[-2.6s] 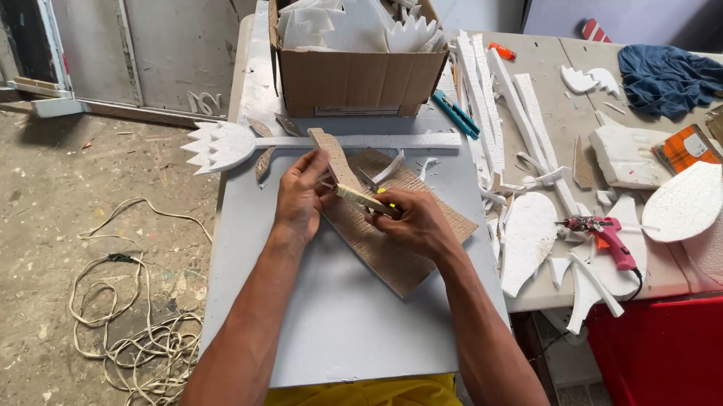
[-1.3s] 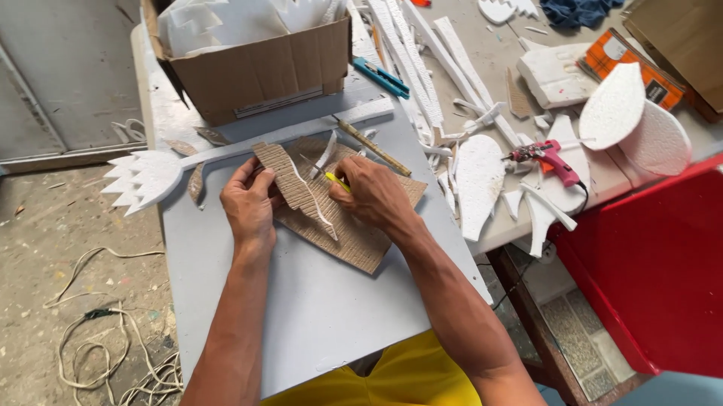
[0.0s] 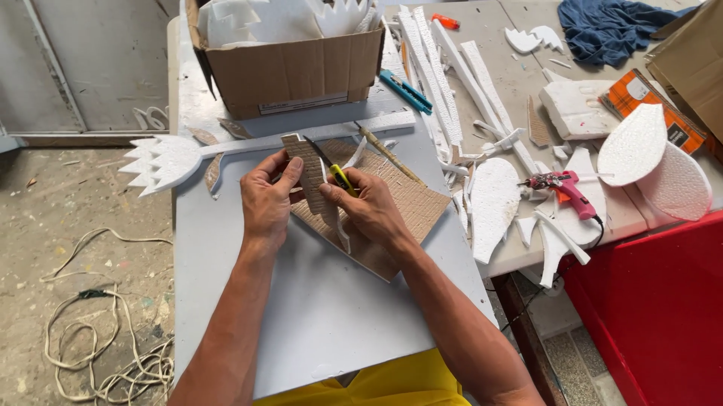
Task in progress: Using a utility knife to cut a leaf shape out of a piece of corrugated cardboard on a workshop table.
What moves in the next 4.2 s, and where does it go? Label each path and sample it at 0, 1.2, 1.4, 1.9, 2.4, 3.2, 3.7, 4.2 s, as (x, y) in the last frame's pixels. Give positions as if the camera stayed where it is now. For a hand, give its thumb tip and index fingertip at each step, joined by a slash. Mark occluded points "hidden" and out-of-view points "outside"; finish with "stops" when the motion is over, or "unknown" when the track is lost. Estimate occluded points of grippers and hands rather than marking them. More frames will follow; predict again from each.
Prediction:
yellow utility knife: (338, 175) (342, 158) (340, 157) (330, 164) (324, 170) stops
wavy-edged cardboard strip: (316, 187) (316, 202) (314, 203) (306, 202) stops
right hand: (319, 187)/(326, 186) (347, 173)/(341, 150) (348, 176)/(343, 149) (341, 177)/(333, 161) (336, 184)/(328, 168) (329, 178)/(322, 165) (321, 185)/(321, 176) (327, 183)/(322, 172)

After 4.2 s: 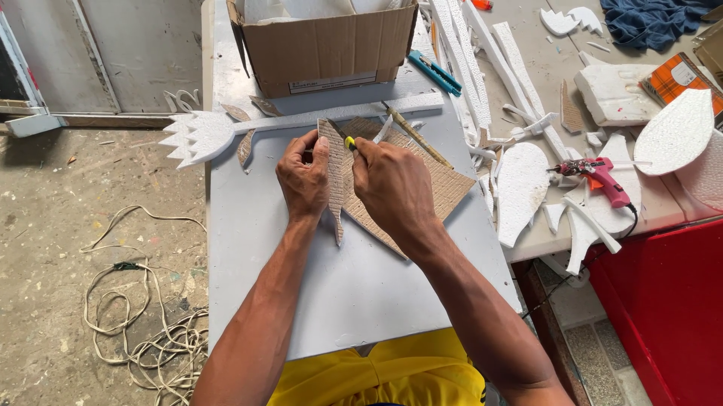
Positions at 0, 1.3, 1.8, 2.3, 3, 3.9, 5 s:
yellow utility knife: (350, 142) (347, 141) (348, 144) (353, 146) (350, 149) (369, 142) (365, 152)
wavy-edged cardboard strip: (334, 176) (336, 178) (336, 179) (337, 180) (336, 179) (362, 162) (360, 164)
left hand: (323, 138)/(323, 131) (324, 137)/(324, 131) (325, 137)/(326, 131) (330, 138)/(329, 132) (328, 136)/(327, 132) (353, 142)/(348, 133) (346, 141)/(340, 136)
right hand: (357, 155)/(352, 146) (359, 154)/(346, 148) (361, 154)/(351, 151) (365, 158)/(359, 153) (361, 162)/(356, 155) (389, 154)/(375, 146) (376, 165)/(375, 162)

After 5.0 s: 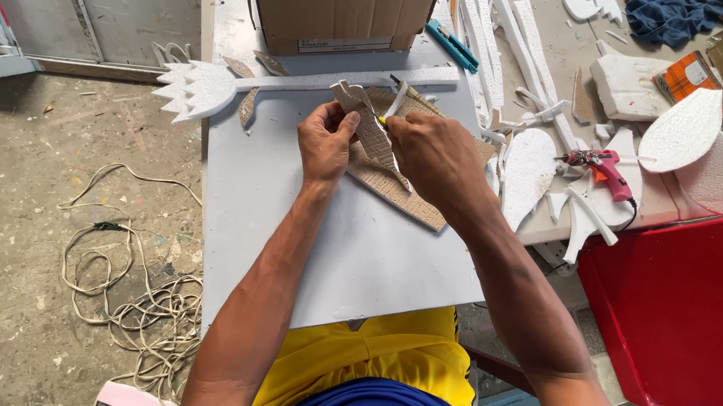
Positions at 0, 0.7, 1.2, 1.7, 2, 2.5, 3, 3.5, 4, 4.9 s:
yellow utility knife: (382, 121) (378, 123) (383, 130) (392, 126) (435, 83) (404, 67) (391, 123) (391, 124) (386, 121) (384, 124)
wavy-edged cardboard strip: (373, 134) (369, 128) (369, 131) (369, 126) (365, 93) (390, 97) (375, 69) (374, 77) stops
left hand: (362, 108)/(355, 102) (358, 108)/(350, 102) (356, 108)/(348, 104) (349, 105)/(340, 101) (341, 100)/(317, 80) (381, 118)/(377, 109) (368, 112)/(363, 105) stops
right hand: (393, 136)/(391, 132) (385, 135)/(385, 136) (395, 143)/(397, 146) (418, 138)/(410, 143) (443, 106)/(428, 109) (406, 82)/(396, 77) (394, 141)/(395, 121) (396, 138)/(395, 124) (392, 136)/(397, 135) (389, 138)/(397, 149)

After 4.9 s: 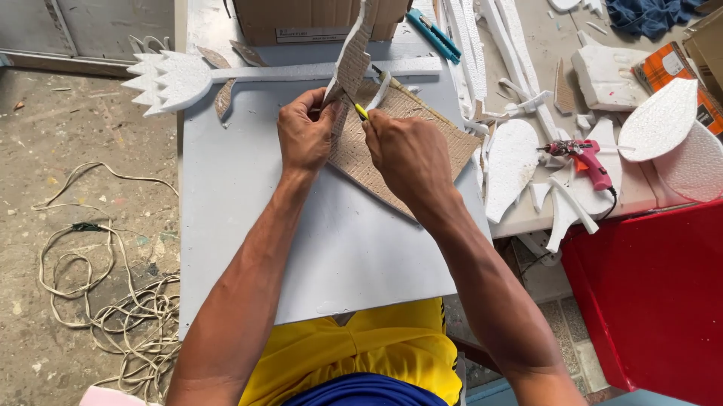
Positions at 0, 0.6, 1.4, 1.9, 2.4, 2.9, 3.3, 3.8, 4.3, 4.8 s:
yellow utility knife: (361, 113) (362, 125) (367, 113) (362, 126) (364, 137) (364, 136) (366, 141) (365, 137) (367, 139) (416, 113)
wavy-edged cardboard strip: (352, 63) (344, 61) (335, 55) (343, 52) (336, 53) (338, 55) (339, 56) (342, 55) (338, 54) (344, 77)
right hand: (367, 126)/(376, 138) (368, 141)/(376, 153) (375, 128)/(376, 136) (370, 141)/(370, 147) (369, 153)/(369, 158) (368, 148)/(373, 165) (368, 157)/(382, 172) (375, 155)/(377, 154) (373, 149)/(384, 160) (428, 126)/(421, 130)

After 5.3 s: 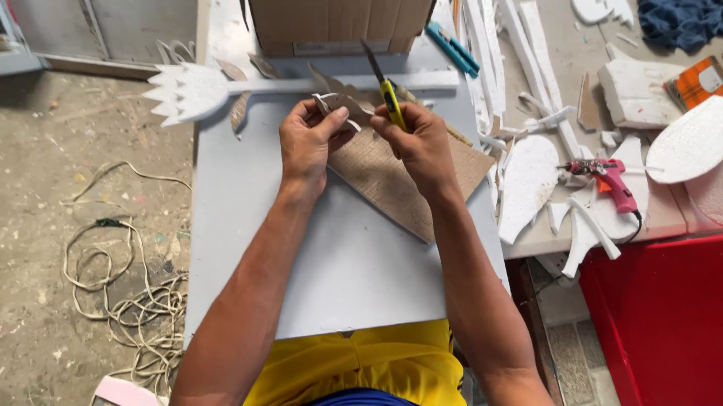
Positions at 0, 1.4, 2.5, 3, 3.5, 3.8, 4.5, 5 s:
yellow utility knife: (391, 101) (366, 129) (384, 124) (376, 151) stops
tape-wrapped craft knife: (444, 126) (444, 126) (444, 126) (423, 104) (441, 77) (399, 115) (385, 109) (375, 142)
small cardboard leaf cutout: (340, 109) (326, 98) (310, 96) (320, 102) (357, 116) (356, 128) (343, 118) (350, 121)
small curved white foam scrap: hidden hidden (303, 132) (316, 137) (378, 170) stops
left hand: (347, 108)/(334, 101) (322, 103)/(331, 80) (308, 93)/(300, 78) (322, 110)/(320, 85) (352, 120)/(351, 98) (364, 125)/(351, 115) (328, 109)/(337, 95) (337, 113)/(344, 99)
right hand: (371, 121)/(375, 116) (358, 144)/(362, 123) (380, 141)/(385, 125) (427, 111)/(431, 103) (449, 97)/(444, 90) (382, 132)/(386, 137) (392, 126)/(377, 128) (389, 160)/(387, 133)

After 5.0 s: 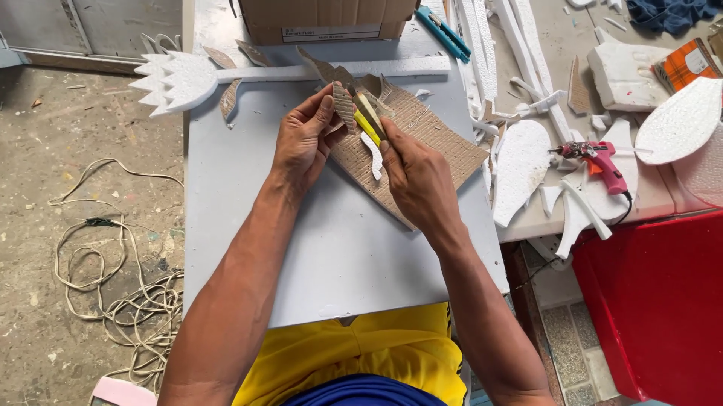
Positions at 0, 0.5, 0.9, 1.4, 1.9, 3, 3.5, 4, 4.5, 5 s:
tape-wrapped craft knife: (371, 117) (368, 118) (364, 117) (365, 121) (367, 126) (383, 138) (355, 127) stops
right hand: (384, 143)/(381, 116) (380, 140)/(376, 113) (375, 142)/(373, 117) (377, 147)/(373, 122) (378, 151)/(375, 127) (389, 174)/(397, 145) (360, 164)/(366, 130) (357, 166)/(363, 131) (357, 167)/(363, 130) (363, 171)/(369, 135)

